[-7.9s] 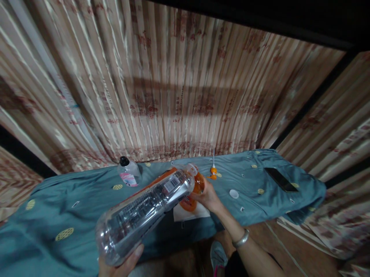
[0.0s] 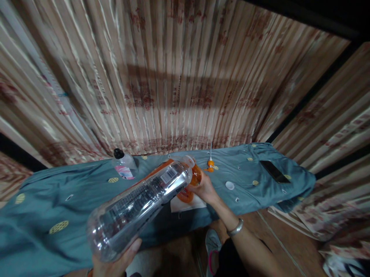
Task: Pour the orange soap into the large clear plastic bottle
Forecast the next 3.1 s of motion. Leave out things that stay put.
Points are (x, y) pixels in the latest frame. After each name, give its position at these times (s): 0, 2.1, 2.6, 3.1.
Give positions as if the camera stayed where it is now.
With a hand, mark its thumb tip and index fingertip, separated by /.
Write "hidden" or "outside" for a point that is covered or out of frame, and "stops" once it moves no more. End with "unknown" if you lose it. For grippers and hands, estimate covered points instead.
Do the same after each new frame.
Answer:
left hand: (137, 234)/(124, 228) (135, 226)/(126, 220) unknown

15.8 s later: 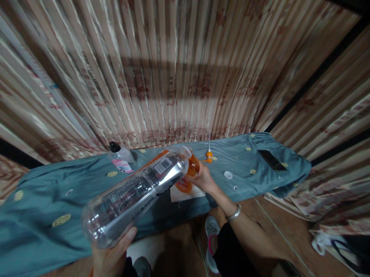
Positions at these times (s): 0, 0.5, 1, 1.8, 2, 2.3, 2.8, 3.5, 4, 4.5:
large clear plastic bottle: (135, 195) (137, 195) (139, 195) (139, 192) (140, 191) (142, 189) (141, 192) (133, 193) (134, 193) (133, 195)

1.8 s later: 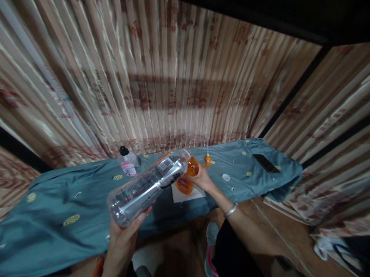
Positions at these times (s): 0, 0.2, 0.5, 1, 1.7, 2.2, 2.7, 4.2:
large clear plastic bottle: (147, 188) (149, 187) (151, 186) (149, 187) (143, 187) (144, 189) (142, 190) (136, 193)
left hand: (146, 207)/(130, 188) (148, 207)/(133, 189) (143, 208)/(127, 188) (138, 202)/(127, 189) (136, 201)/(125, 193) (132, 203)/(126, 192) (134, 203)/(122, 191) (123, 211)/(115, 198)

